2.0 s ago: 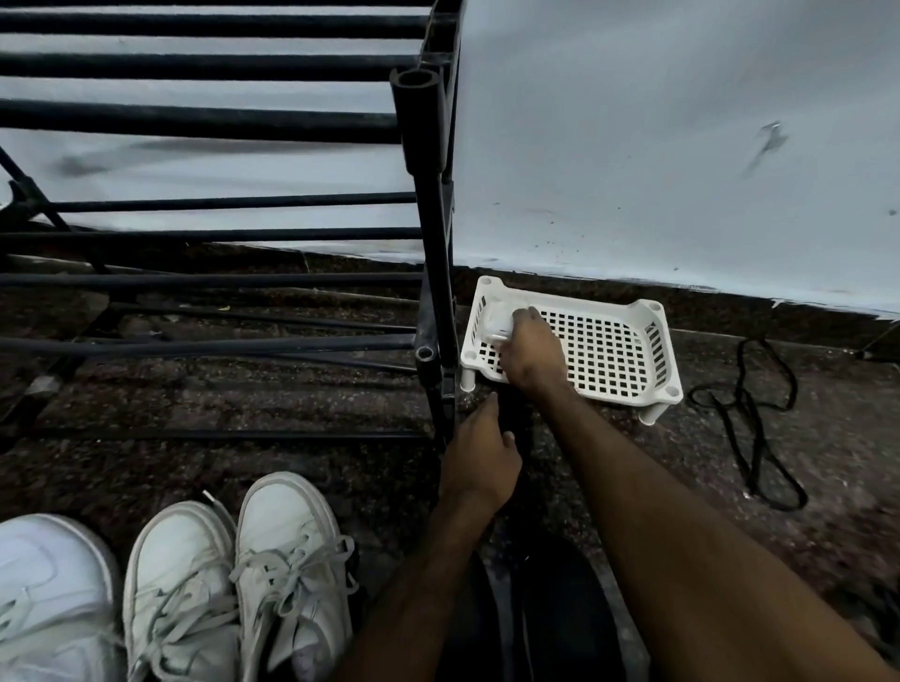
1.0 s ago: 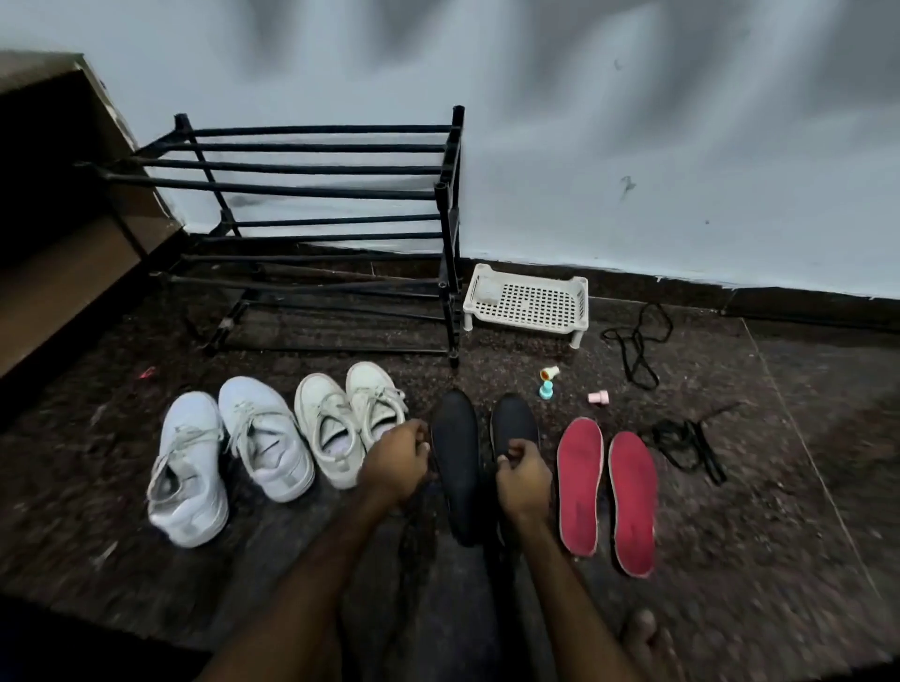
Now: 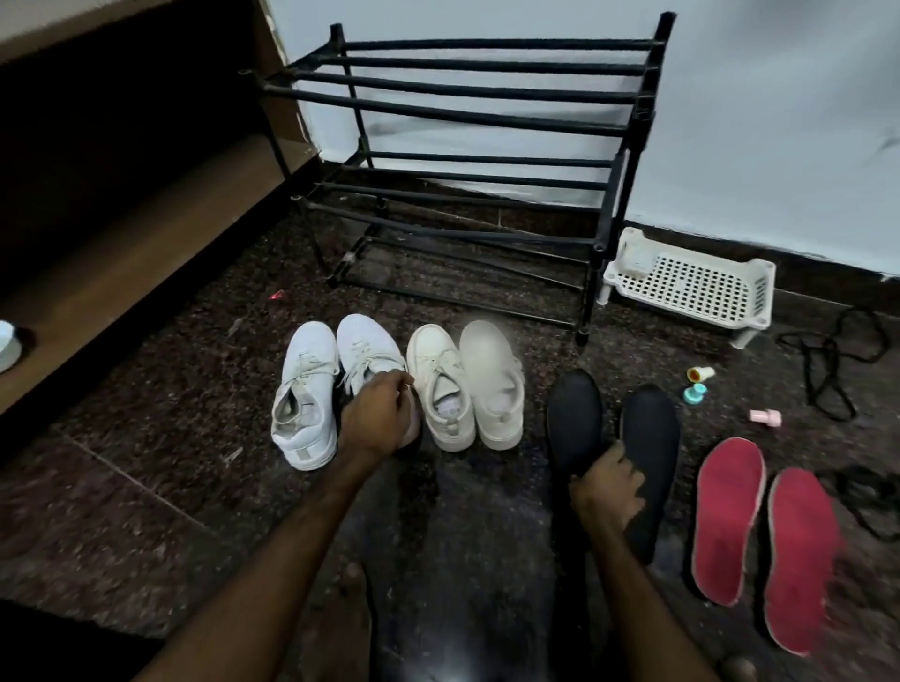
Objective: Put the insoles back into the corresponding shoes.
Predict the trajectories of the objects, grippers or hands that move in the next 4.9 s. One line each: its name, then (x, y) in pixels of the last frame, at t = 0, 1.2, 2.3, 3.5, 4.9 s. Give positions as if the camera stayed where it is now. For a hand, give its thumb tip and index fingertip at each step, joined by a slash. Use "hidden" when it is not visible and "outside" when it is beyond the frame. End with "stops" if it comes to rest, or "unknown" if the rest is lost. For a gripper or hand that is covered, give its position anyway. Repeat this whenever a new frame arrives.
white sneaker: (305, 395) (305, 395) (319, 390) (343, 503) (353, 505)
black insole: (574, 439) (568, 387) (438, 409) (458, 512) (418, 519)
left hand: (407, 391)/(409, 383) (241, 365)/(258, 362) (323, 397)/(319, 392) (366, 484)/(352, 483) (376, 489)/(365, 488)
right hand: (570, 478)/(617, 451) (553, 417)/(554, 410) (435, 432)/(437, 418) (441, 529)/(459, 522) (423, 552)/(427, 563)

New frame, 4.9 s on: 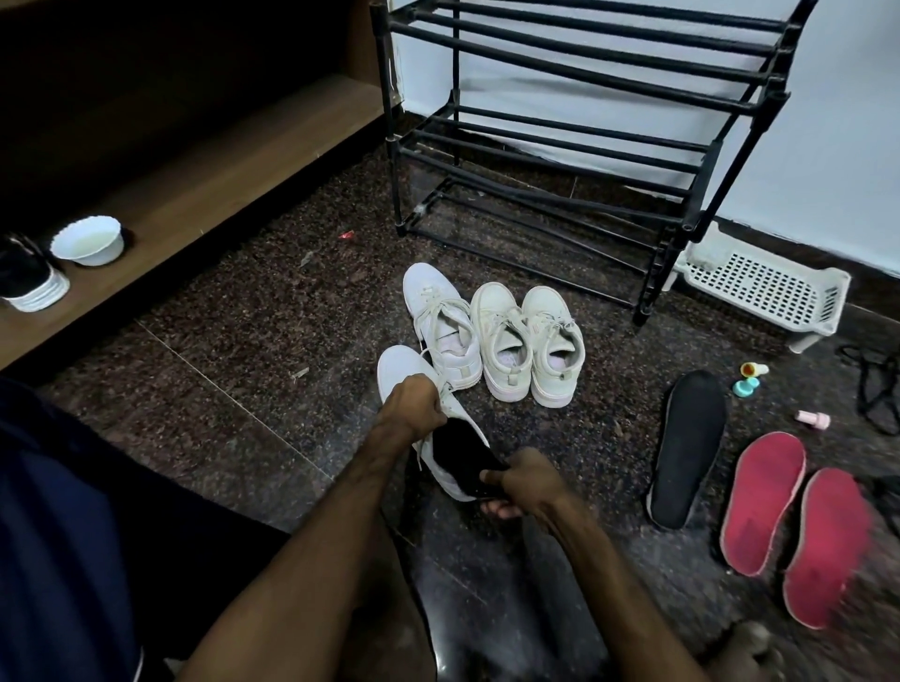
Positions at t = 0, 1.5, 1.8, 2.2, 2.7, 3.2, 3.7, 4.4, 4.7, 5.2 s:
white sneaker: (433, 422) (434, 421) (432, 417) (429, 414) (429, 416) (430, 414) (417, 402) (372, 363) stops
black insole: (465, 457) (457, 440) (458, 438) (459, 431) (460, 434) (462, 437) (426, 417) (376, 380) (371, 388) (373, 390)
left hand: (441, 419)/(430, 417) (442, 416)/(433, 416) (445, 414)/(436, 410) (442, 417)/(435, 412) (445, 419)/(436, 408) (441, 417)/(431, 411) (412, 391)/(403, 389) (358, 358)/(356, 359) (363, 361)/(360, 362) (445, 367)/(448, 339)
right hand: (484, 477)/(487, 487) (466, 452)/(481, 461) (463, 472)/(462, 447) (464, 486)/(445, 422) (469, 464)/(461, 438) (468, 460)/(463, 459) (445, 476)/(421, 447) (441, 458)/(421, 414) (447, 449)/(433, 402) (621, 456)/(643, 439)

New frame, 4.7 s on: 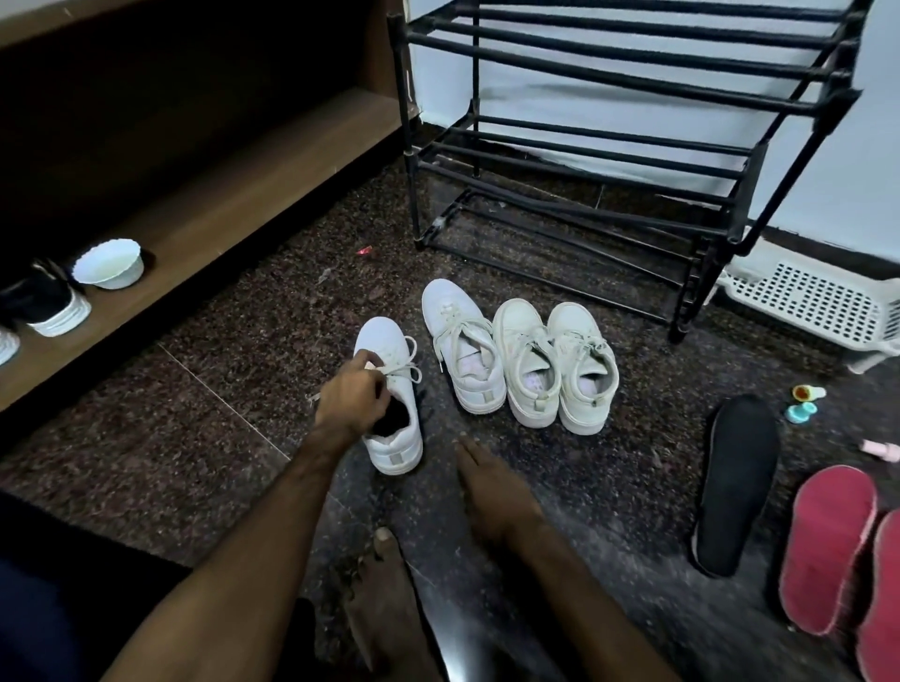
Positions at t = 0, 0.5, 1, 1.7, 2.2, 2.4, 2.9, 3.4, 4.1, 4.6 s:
white sneaker: (464, 346) (463, 343) (484, 384) (484, 412) (484, 417) (489, 424) (509, 451) (499, 443) (510, 457) (510, 457)
black insole: (735, 484) (735, 484) (756, 482) (732, 492) stops
left hand: (383, 387)/(380, 388) (469, 394)/(472, 363) (509, 439)/(497, 437) (481, 454)/(471, 452) (476, 447)/(473, 436) (495, 425)/(483, 418) (519, 440)/(503, 438) (512, 458)/(505, 448) (514, 452)/(518, 429) (516, 446)/(508, 428)
right hand: (472, 483)/(456, 432) (665, 494)/(689, 475) (689, 532)/(764, 536) (611, 456)/(621, 438) (505, 510)/(503, 460) (514, 502)/(502, 479) (551, 452)/(561, 439) (527, 481)/(532, 478) (546, 476)/(547, 462) (531, 439)/(536, 425)

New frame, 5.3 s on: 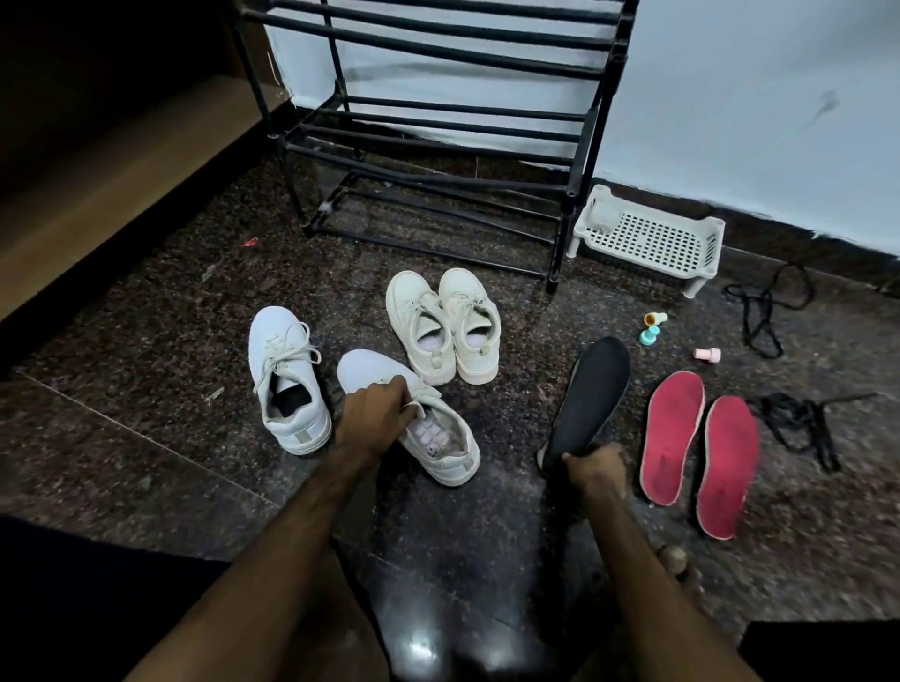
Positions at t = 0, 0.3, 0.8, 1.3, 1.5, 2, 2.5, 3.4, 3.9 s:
black insole: (586, 405) (565, 388) (566, 405) (499, 455) (488, 459) (458, 454) (452, 452) (427, 439) (429, 436)
left hand: (417, 403)/(397, 395) (397, 427)/(399, 408) (399, 435)/(404, 415) (421, 407)/(410, 402) stops
right hand: (559, 458)/(592, 458) (611, 414)/(604, 413) (627, 417)/(628, 420) (552, 459)/(546, 475) (540, 470)/(535, 481) (492, 464)/(486, 475) (489, 474)/(484, 490) (438, 437)/(447, 452) (448, 427)/(449, 422)

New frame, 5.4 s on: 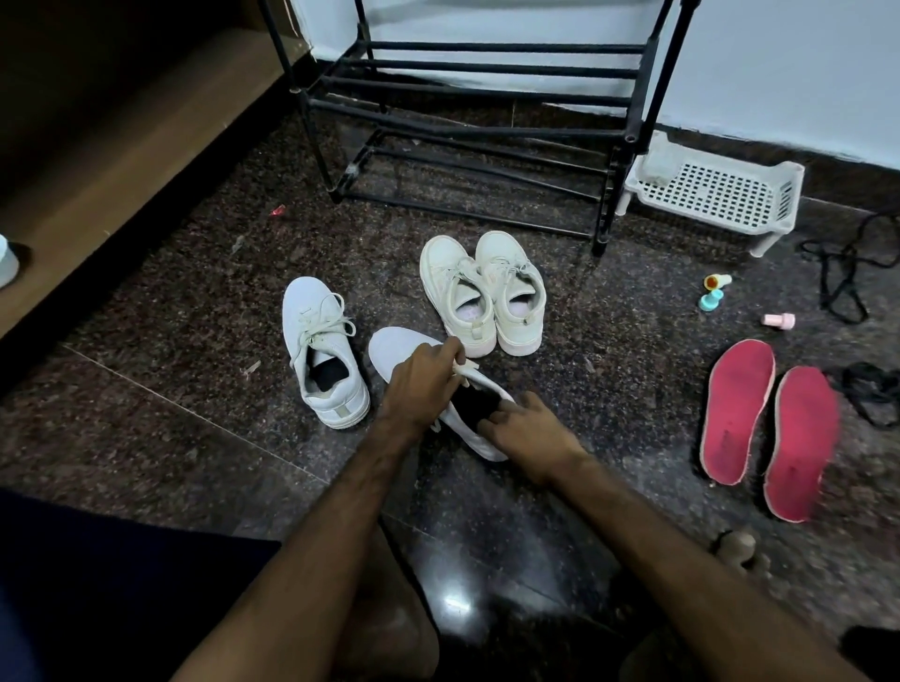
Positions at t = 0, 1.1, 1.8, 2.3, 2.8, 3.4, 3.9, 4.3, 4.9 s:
white sneaker: (442, 392) (382, 336) stops
cream sneaker: (457, 295) (457, 295) (455, 297) (456, 299) (506, 354) (507, 354) (510, 365) (522, 373) (523, 374)
cream sneaker: (512, 293) (512, 293) (530, 329) (537, 335) (544, 303) stops
black insole: (475, 404) (404, 355) stops
red insole: (735, 411) (735, 411) (735, 411) (735, 411) (735, 411) (735, 411) (735, 411) (739, 403) (712, 343)
left hand: (462, 376)/(457, 357) (399, 316)/(394, 312) (456, 331)/(460, 333) (468, 348)/(469, 316) (536, 384)/(536, 388) (518, 400)/(520, 377) (536, 358)/(525, 351) (547, 372)/(530, 366) (541, 361)/(528, 366)
right hand: (506, 443)/(488, 432) (413, 362)/(412, 340) (522, 392)/(514, 377) (545, 412)/(529, 407) (554, 359)/(561, 352) (553, 387)/(574, 373) (555, 390)/(576, 383) (731, 439)/(756, 448) (742, 375)/(738, 377)

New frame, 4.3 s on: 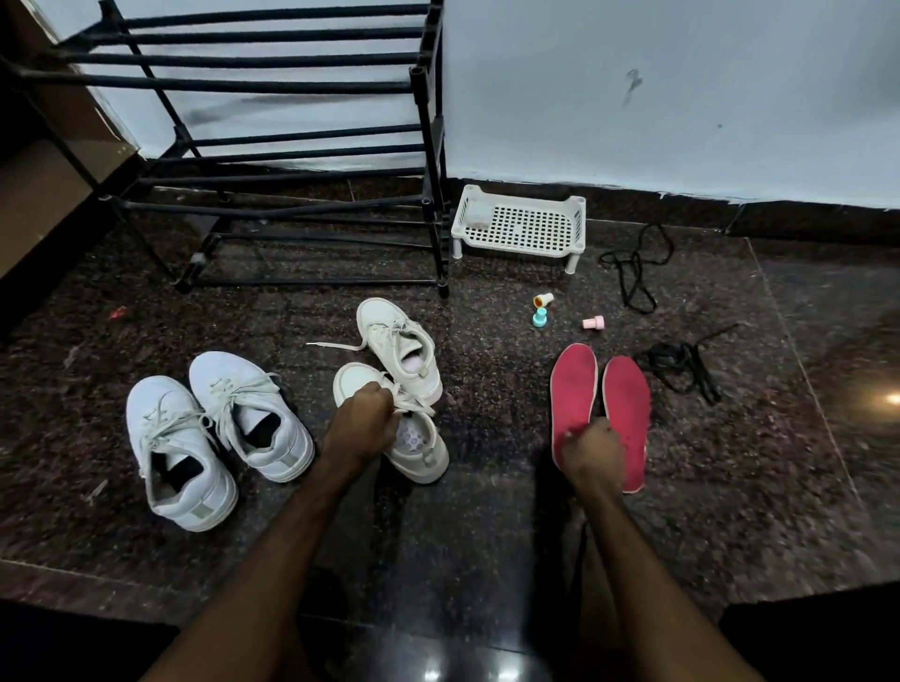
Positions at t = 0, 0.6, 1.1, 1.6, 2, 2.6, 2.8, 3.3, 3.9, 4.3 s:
red insole: (572, 401) (532, 357) (485, 427) (481, 437) (481, 450) (468, 460) (465, 477) (458, 458) (446, 457) (447, 451)
left hand: (398, 416)/(383, 414) (389, 407)/(377, 415) (400, 411)/(391, 419) (400, 414)/(391, 420) (409, 419)/(397, 418) (408, 425)/(398, 424) (406, 427)/(396, 426) (409, 427)/(398, 424) (410, 430)/(400, 429) (404, 425)/(394, 426)
right hand: (569, 435)/(591, 436) (552, 379)/(554, 381) (531, 425)/(520, 418) (525, 436)/(514, 429) (497, 460)/(506, 459) (443, 431)/(465, 426) (438, 430)/(460, 432) (431, 431)/(449, 428) (430, 448)/(453, 435) (440, 453)/(470, 452)

